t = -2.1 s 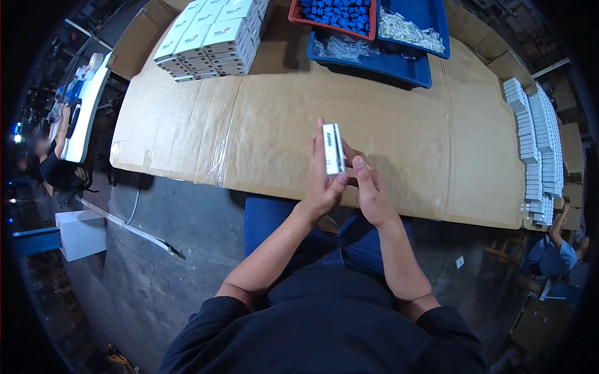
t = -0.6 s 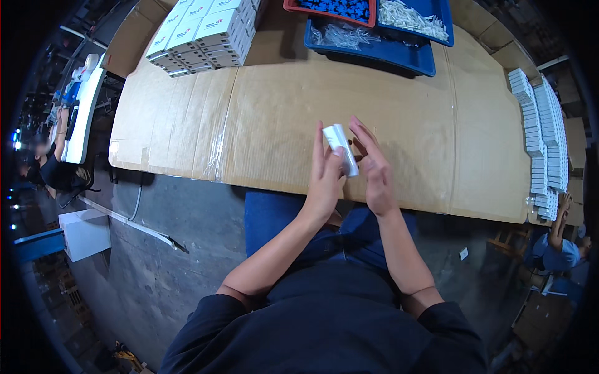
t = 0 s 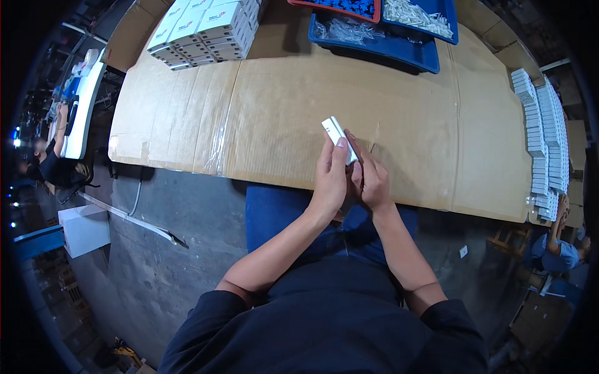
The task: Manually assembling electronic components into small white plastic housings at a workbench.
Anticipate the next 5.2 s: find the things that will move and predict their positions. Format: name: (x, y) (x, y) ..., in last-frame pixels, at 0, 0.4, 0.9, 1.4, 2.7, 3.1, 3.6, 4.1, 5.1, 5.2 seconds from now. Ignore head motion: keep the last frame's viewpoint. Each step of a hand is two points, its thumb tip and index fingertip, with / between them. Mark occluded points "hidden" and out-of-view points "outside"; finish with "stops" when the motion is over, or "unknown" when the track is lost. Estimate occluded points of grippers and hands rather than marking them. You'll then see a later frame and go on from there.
white plastic housing base: (336, 139) (337, 142) (349, 139) (342, 141) (332, 150) (357, 171) (355, 173) (341, 161) (339, 160) (342, 155)
white square housing lid: (344, 139) (346, 142) (357, 135) (350, 144) (342, 156) (367, 173) (364, 176) (349, 158) (350, 162) (351, 153)
left hand: (340, 138)/(350, 135) (338, 140)/(350, 143) (355, 164)/(335, 114) (340, 141)/(353, 143) (337, 170)/(332, 126) (365, 213)/(352, 129) (363, 204)/(356, 130) (352, 184)/(335, 132) (343, 174)/(337, 138) (350, 171)/(337, 129)
right hand: (356, 162)/(353, 138) (355, 161)/(352, 138) (360, 154)/(358, 124) (345, 173)/(354, 134) (347, 174)/(343, 143) (359, 161)/(335, 160) (368, 159)/(345, 155) (352, 164)/(344, 147) (352, 167)/(335, 168) (354, 163)/(340, 158)

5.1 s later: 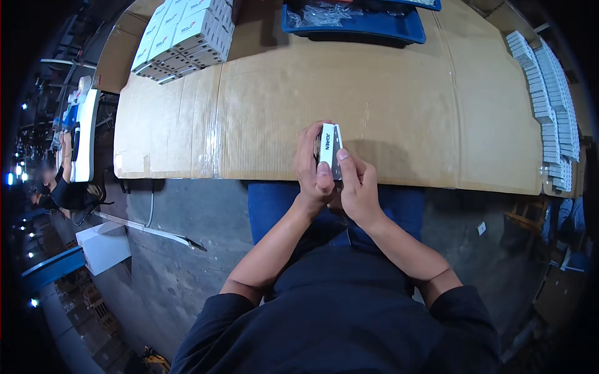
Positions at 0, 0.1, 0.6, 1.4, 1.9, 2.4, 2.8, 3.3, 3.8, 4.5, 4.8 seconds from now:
white plastic housing base: (327, 148) (329, 141) (328, 132) (341, 136) (325, 132) (324, 132) (328, 132) (336, 135) (329, 129) (325, 134) (341, 146)
white square housing lid: (339, 148) (339, 139) (348, 145) (351, 135) (336, 132) (333, 133) (337, 133) (344, 131) (337, 131) (334, 140) (349, 149)
left hand: (330, 162)/(323, 125) (337, 158)/(322, 116) (320, 130)/(352, 126) (351, 152)/(330, 114) (328, 137)/(330, 120) (324, 133)/(342, 138) (327, 135)/(342, 132) (352, 165)/(320, 104) (329, 134)/(322, 108) (330, 144)/(316, 106) (349, 165)/(334, 109)
right hand: (341, 153)/(326, 156) (344, 148)/(330, 145) (342, 173)/(352, 128) (383, 148)/(353, 116) (346, 162)/(344, 132) (346, 156)/(342, 133) (350, 155)/(345, 133) (354, 137)/(342, 127) (338, 154)/(341, 123) (353, 146)/(339, 120) (355, 136)/(325, 138)

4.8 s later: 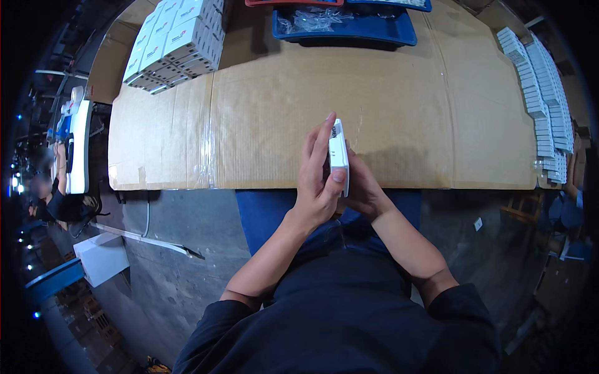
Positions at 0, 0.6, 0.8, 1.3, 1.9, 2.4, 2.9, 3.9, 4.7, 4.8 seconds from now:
white plastic housing base: (337, 152) (329, 150) (324, 155) (319, 156) (316, 145) (320, 149) (325, 146) (315, 156) (318, 147) (300, 145)
white square housing lid: (345, 155) (338, 148) (332, 147) (328, 151) (326, 144) (338, 155) (335, 143) (322, 147) (328, 145) (314, 148)
left hand: (346, 173)/(330, 117) (338, 177)/(314, 122) (343, 177)/(312, 120) (318, 174)/(312, 132) (324, 166)/(308, 124) (309, 140)/(341, 136) (314, 136)/(341, 141) (329, 175)/(309, 130) (336, 175)/(303, 121) (306, 163)/(297, 120)
right hand: (350, 142)/(321, 144) (350, 139)/(332, 141) (334, 154)/(329, 137) (328, 165)/(323, 145) (334, 150)/(321, 145) (325, 184)/(331, 131) (344, 160)/(331, 129) (323, 158)/(319, 138) (334, 150)/(324, 138) (328, 162)/(322, 139)

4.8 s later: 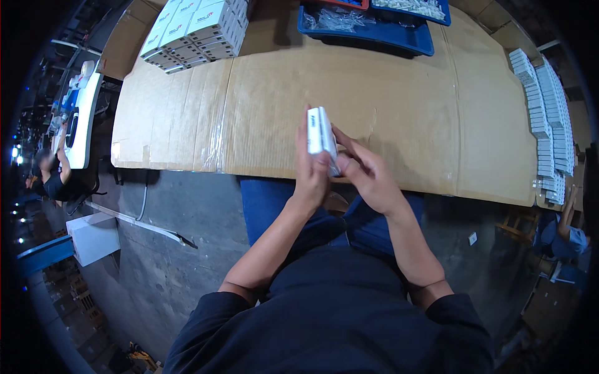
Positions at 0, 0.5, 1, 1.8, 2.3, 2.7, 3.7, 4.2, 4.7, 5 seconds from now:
white plastic housing base: (315, 136) (335, 147) (348, 141) (329, 134) (327, 135) (339, 141) (334, 135) (333, 144) (337, 151) (342, 153)
white square housing lid: (328, 140) (349, 156) (358, 132) (337, 134) (336, 135) (350, 132) (344, 138) (344, 151) (349, 154) (352, 154)
left hand: (322, 153)/(314, 112) (326, 139)/(359, 142) (362, 157)/(327, 112) (331, 134)/(341, 129) (330, 138)/(336, 128) (347, 163)/(317, 106) (339, 140)/(330, 115) (343, 154)/(330, 117) (345, 167)/(335, 121) (354, 170)/(340, 122)
right hand: (342, 154)/(336, 133) (334, 190)/(345, 131) (392, 138)/(351, 122) (349, 156)/(346, 135) (349, 157)/(344, 135) (357, 136)/(342, 131) (346, 157)/(343, 129) (358, 136)/(342, 124) (359, 138)/(329, 143) (360, 138)/(327, 143)

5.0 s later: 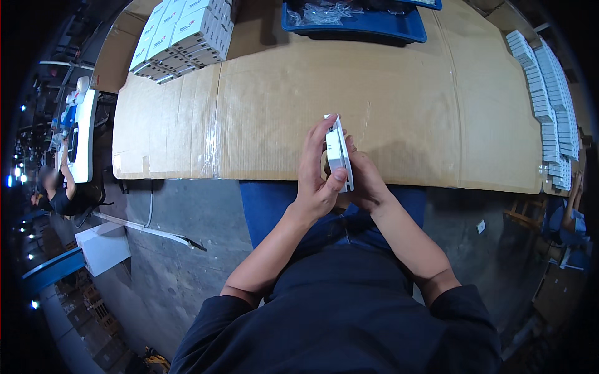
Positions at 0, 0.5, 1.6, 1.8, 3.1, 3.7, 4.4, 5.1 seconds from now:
white plastic housing base: (335, 151) (336, 149) (322, 144) (305, 133) (330, 156) (325, 140) (308, 97) (308, 97)
white square housing lid: (345, 152) (347, 140) (332, 139) (321, 137) (345, 154) (394, 115) (374, 99) (374, 99)
left hand: (345, 170)/(330, 120) (356, 175)/(322, 114) (344, 164)/(304, 116) (311, 149)/(308, 114) (321, 140)/(354, 141) (297, 125)/(317, 109) (316, 161)/(313, 127) (332, 149)/(318, 109)
right hand: (353, 135)/(321, 142) (348, 139)/(335, 130) (336, 149)/(323, 138) (331, 168)/(328, 134) (338, 182)/(342, 134) (409, 116)/(397, 86) (365, 169)/(373, 146) (375, 86)/(376, 73)

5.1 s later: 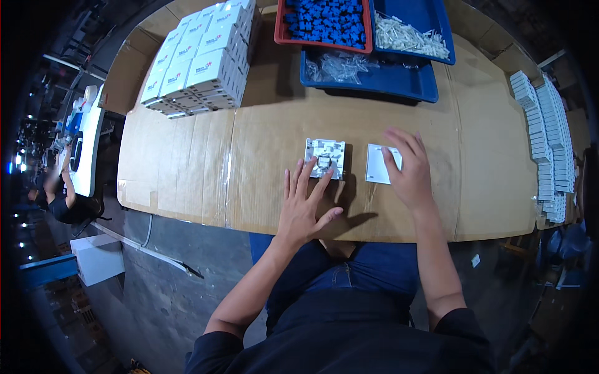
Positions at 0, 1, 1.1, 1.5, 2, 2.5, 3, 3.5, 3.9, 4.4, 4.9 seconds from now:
small clear plastic bag: hidden (368, 175) (362, 185) (351, 204) (365, 208) (370, 210) (355, 203) (349, 199) (362, 210) (348, 206) (345, 203)
left hand: (342, 209)/(331, 170) (335, 197)/(325, 169) (342, 194)/(336, 171) (345, 194)/(346, 187) (361, 213)/(351, 191) (362, 219)/(360, 217) (351, 207)/(352, 213) (337, 202)/(335, 201) (355, 222)/(354, 214) (342, 205)/(344, 203) (342, 208)/(339, 198)
right hand: (386, 151)/(388, 137) (378, 168)/(377, 160) (374, 180)/(374, 172) (373, 197)/(370, 190) (380, 190)/(373, 188) (380, 194)/(372, 194) (395, 187)/(384, 187) (360, 210)/(359, 213) (364, 208)/(362, 215) (356, 207)/(353, 209) (352, 210)/(349, 202)

